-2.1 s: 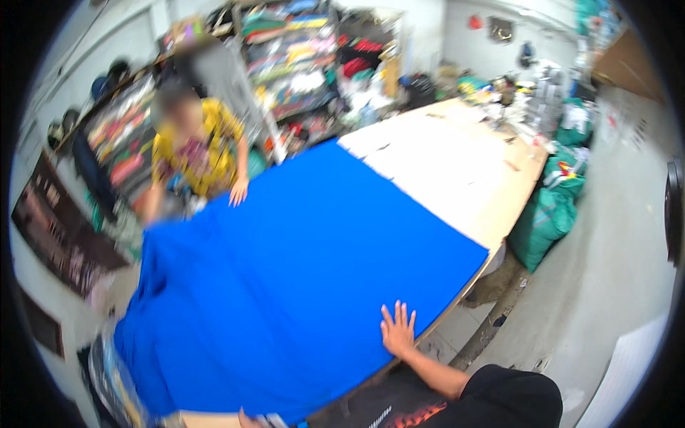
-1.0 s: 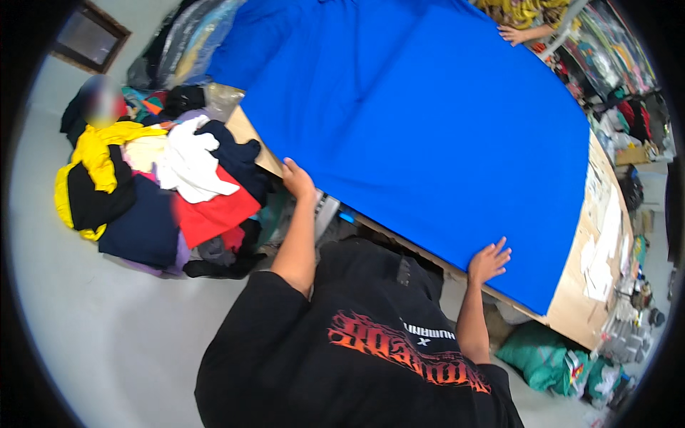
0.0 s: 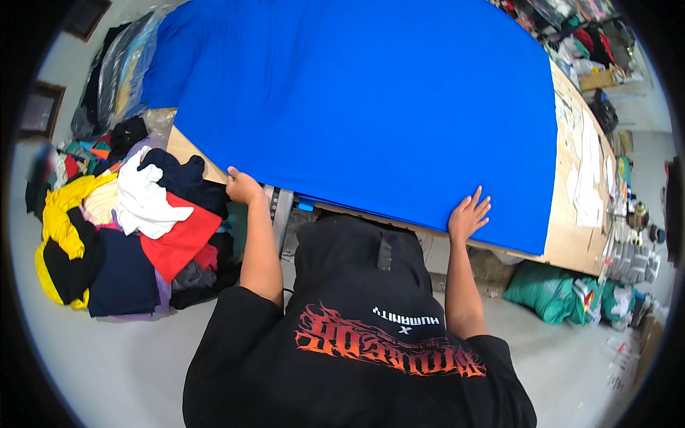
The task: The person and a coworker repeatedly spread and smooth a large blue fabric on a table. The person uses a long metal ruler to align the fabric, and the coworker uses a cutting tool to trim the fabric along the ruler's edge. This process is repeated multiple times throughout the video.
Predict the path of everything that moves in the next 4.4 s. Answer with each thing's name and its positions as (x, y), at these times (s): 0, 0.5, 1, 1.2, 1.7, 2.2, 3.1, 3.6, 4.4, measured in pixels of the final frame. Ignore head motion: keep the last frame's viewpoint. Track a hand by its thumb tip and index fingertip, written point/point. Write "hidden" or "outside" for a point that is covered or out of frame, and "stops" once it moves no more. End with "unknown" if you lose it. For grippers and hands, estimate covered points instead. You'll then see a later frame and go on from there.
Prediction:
large blue fabric: (369, 107) (385, 112) (421, 99) stops
electric fabric cutter: hidden hidden hidden hidden outside outside outside (264, 203) outside
left hand: (228, 167)/(238, 169) (234, 165)/(238, 174) (309, 144)/(299, 126) (310, 141)/(293, 122) (280, 149)/(264, 137) (303, 164)/(275, 154) (292, 89)/(293, 90) (244, 242)/(248, 240) outside
right hand: (469, 199)/(482, 189) (469, 199)/(482, 188) (467, 199)/(481, 189) (466, 199)/(481, 189) (464, 199)/(479, 189) (457, 210)/(472, 195) (461, 210)/(473, 194) (461, 213)/(475, 198) (463, 215)/(476, 201)

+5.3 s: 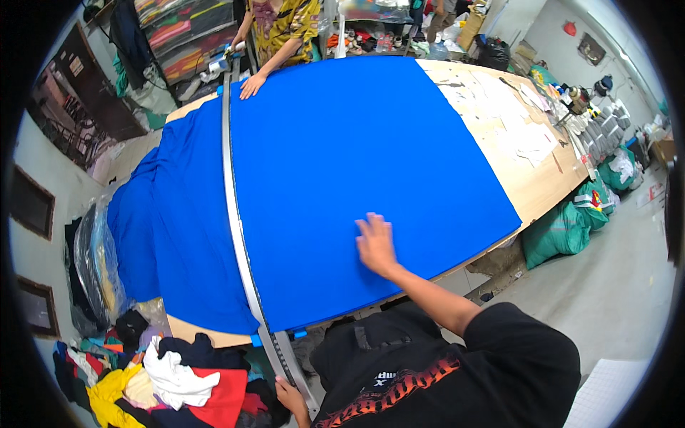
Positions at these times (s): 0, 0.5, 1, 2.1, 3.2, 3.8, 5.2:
large blue fabric: (332, 187) (332, 187) (332, 187) (306, 192) (324, 170) (387, 158) (388, 169)
long metal ruler rail: (234, 225) (244, 255) (242, 254) (289, 346) stops
left hand: (273, 377)/(282, 381) (265, 385)/(284, 397) (267, 386)/(286, 398) (235, 249)/(241, 235) (326, 240)/(336, 252) (289, 234)/(290, 237) (262, 276)/(256, 275)
right hand: (362, 241)/(362, 224) (285, 336)/(269, 326) (260, 246)/(251, 232) (378, 252)/(367, 252) (495, 199)/(498, 196) (518, 194)/(513, 196) (520, 205)/(516, 208)

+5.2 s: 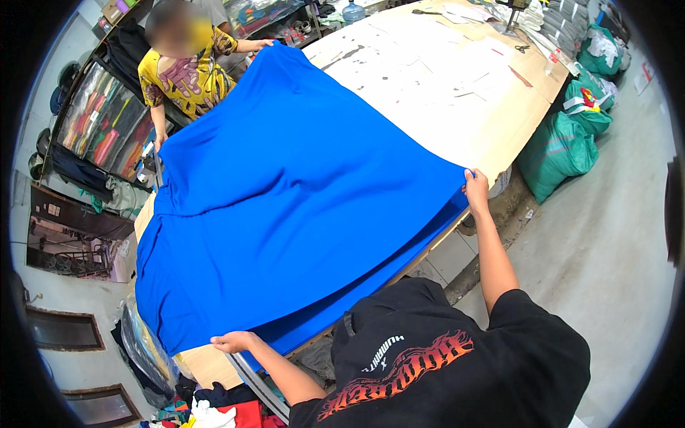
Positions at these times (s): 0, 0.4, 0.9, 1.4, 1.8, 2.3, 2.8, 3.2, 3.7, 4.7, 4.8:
large blue fabric: (289, 203) (284, 208) (287, 202) (299, 208) (304, 210) (295, 208) (288, 207) (301, 208) (294, 228) stops
left hand: (212, 343)/(215, 341) (243, 377)/(245, 371) (242, 368)/(244, 365) (253, 367)/(258, 364) (247, 361)/(255, 360) (258, 368)/(267, 367) (257, 369)/(263, 368) (257, 345)/(249, 345) (264, 321)/(255, 326) (270, 315)/(258, 320) (270, 314)/(258, 318)
right hand: (467, 170)/(465, 175) (469, 179)/(471, 182) (467, 183)/(469, 184) (469, 188)/(472, 190) (467, 190)/(472, 191) (468, 190)/(472, 190) (469, 190)/(472, 191) (404, 158)/(404, 142) (350, 139)/(343, 124) (427, 136)/(430, 123) (426, 157)/(423, 144)

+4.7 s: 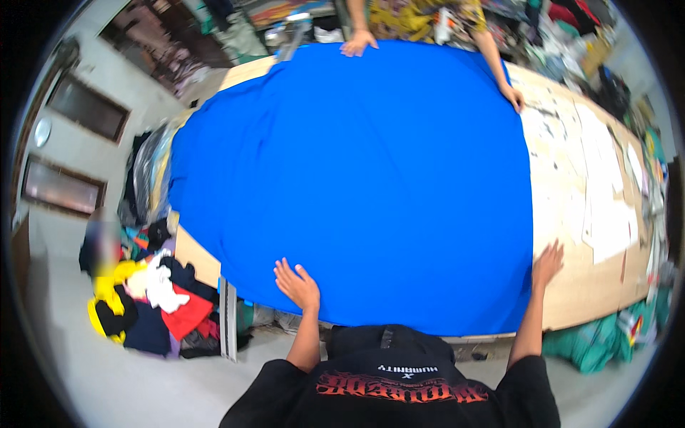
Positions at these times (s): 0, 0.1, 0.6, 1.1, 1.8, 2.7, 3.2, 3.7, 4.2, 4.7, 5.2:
large blue fabric: (364, 187) (364, 187) (319, 208) (335, 190) (318, 201) (319, 202) (334, 190) (343, 193) (362, 173) stops
left hand: (298, 267)/(283, 260) (299, 265)/(284, 258) (232, 267)/(225, 265) (231, 248)/(233, 256) (209, 265)/(214, 269) (205, 265)/(208, 268) (203, 265)/(206, 269) (203, 263)/(207, 267) (253, 261)/(250, 252) (328, 280)/(320, 260) (325, 302)/(312, 285)
right hand: (543, 250)/(553, 241) (528, 266)/(535, 253) (473, 298)/(488, 285) (413, 293)/(430, 281) stops

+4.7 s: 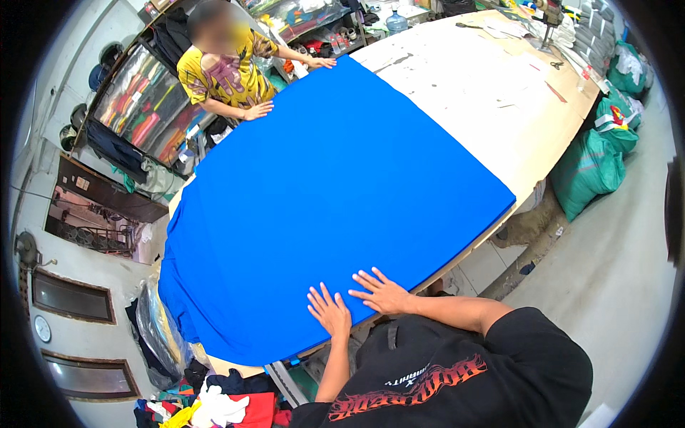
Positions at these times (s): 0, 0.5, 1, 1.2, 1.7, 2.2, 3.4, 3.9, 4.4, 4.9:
long metal ruler rail: (286, 385) (286, 385) (286, 385) (286, 385) (286, 385) (286, 385) (286, 385) (286, 385) (286, 385) (238, 290)
electric fabric cutter: hidden hidden hidden hidden (168, 174) (168, 174) (280, 402) (246, 288) (174, 155) (174, 155)
left hand: (338, 296)/(320, 285) (349, 314)/(330, 309) (347, 307)/(333, 294) (323, 308)/(303, 302) (276, 338)/(258, 342) (275, 362)/(263, 362) (294, 425)/(301, 417) (232, 326)/(242, 316) (284, 301)/(292, 296) (294, 402)/(306, 405)
right hand: (364, 304)/(350, 290) (375, 316)/(353, 308) (367, 315)/(347, 310) (366, 318)/(351, 310) (339, 301)/(328, 290) (325, 329)/(309, 317) (351, 331)/(314, 324) (348, 331)/(313, 325) (331, 342)/(311, 327) (281, 332)/(274, 315)

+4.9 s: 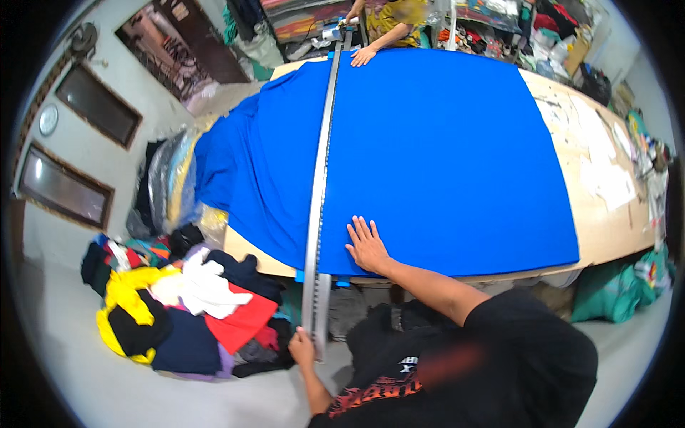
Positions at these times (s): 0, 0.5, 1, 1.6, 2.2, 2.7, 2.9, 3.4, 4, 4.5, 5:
large blue fabric: (396, 166) (396, 166) (396, 166) (392, 164) (328, 131) (420, 145) (443, 135) (468, 138) (449, 153) (466, 145) (448, 159)
long metal ruler rail: (320, 182) (316, 193) (317, 190) (321, 296) stops
left hand: (299, 327)/(305, 336) (286, 334)/(296, 344) (288, 334)/(295, 335) (291, 241)/(279, 251) (344, 157)/(359, 171) (534, 203)/(540, 207) (452, 180)/(452, 175) (482, 186)/(473, 182) (378, 232)/(379, 232) (340, 219)/(334, 223) (331, 244)/(331, 252)
right hand: (347, 247)/(350, 226) (327, 261)/(321, 249) (335, 216)/(331, 196) (511, 232)/(522, 220) (488, 217)/(476, 213) (586, 194)/(579, 184) (602, 193)/(593, 188) (613, 182)/(604, 181) (543, 227)/(549, 225) (544, 222)/(544, 225) (522, 248)/(530, 245)

